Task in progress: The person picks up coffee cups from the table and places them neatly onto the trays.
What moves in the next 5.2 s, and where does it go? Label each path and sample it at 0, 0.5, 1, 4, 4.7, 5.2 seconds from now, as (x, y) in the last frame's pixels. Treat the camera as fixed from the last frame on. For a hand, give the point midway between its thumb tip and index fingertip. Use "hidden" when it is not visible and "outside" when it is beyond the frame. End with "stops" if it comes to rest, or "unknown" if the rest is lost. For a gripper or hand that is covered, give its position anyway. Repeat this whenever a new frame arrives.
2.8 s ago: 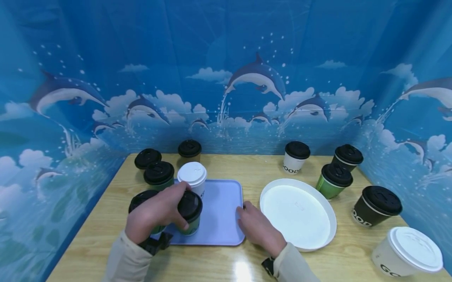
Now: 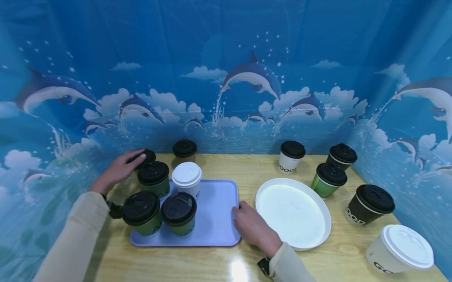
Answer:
brown cup with black lid: (143, 161) (137, 163) (132, 167) (238, 182) (231, 178) (227, 179)
left hand: (144, 152) (138, 156) (133, 163) (244, 179) (236, 174) (232, 174)

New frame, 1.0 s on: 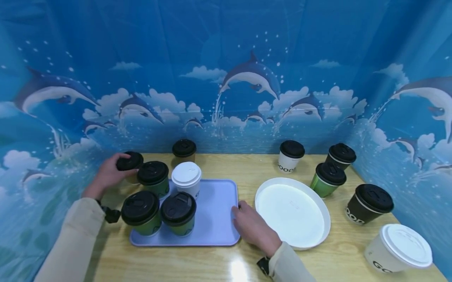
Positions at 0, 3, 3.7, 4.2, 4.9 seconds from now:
brown cup with black lid: (131, 167) (237, 181) (230, 177) (226, 178) (224, 179)
left hand: (133, 162) (243, 179) (236, 174) (231, 174) (230, 174)

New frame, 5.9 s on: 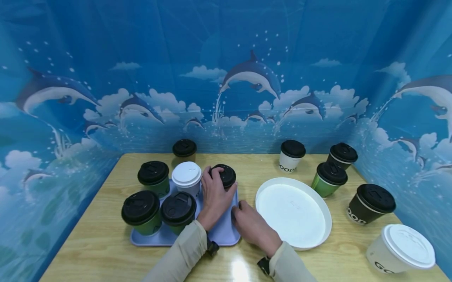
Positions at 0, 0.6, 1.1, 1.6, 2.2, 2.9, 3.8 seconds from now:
left hand: (228, 176) (230, 177) (234, 178) (244, 201) (178, 161) (185, 136) (191, 144)

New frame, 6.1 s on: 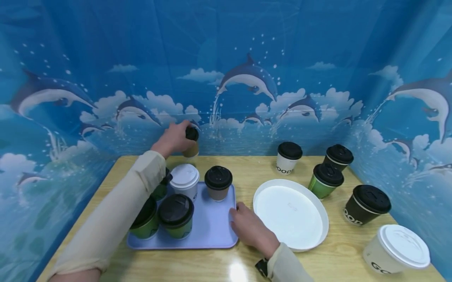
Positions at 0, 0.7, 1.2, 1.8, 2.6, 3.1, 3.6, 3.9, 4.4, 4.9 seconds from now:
brown cup with black lid: (189, 142) (194, 136) (200, 145) (204, 176) (215, 201) (216, 208) (216, 209) (218, 212) stops
left hand: (192, 134) (196, 128) (204, 136) (211, 169) (221, 194) (221, 202) (221, 206) (222, 209) (223, 213) (224, 215)

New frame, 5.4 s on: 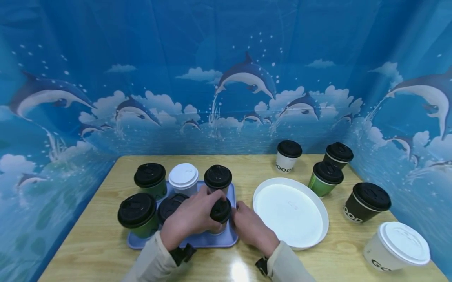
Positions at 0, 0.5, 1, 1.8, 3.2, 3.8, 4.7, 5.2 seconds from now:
white cup with white lid: (395, 248) (395, 248) (395, 248) (395, 248) (391, 247) (388, 245) (360, 220) (341, 209)
left hand: (224, 215) (223, 215) (225, 202) (264, 207) (258, 219) stops
right hand: (230, 217) (230, 216) (231, 212) (343, 200) (396, 234) (391, 234) (361, 205) (341, 196)

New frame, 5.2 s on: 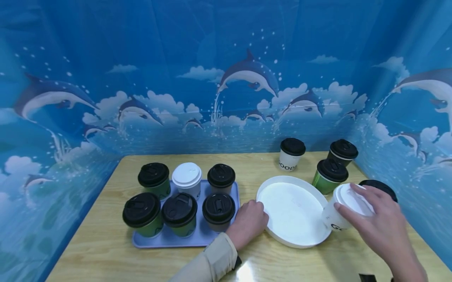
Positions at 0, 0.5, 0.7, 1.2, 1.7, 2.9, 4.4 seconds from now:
white cup with white lid: (346, 208) (333, 204) (328, 203) (317, 201) (310, 196) (301, 184) (302, 179)
right hand: (346, 194) (330, 192) (325, 193) (313, 190) (306, 185) (295, 172) (303, 170)

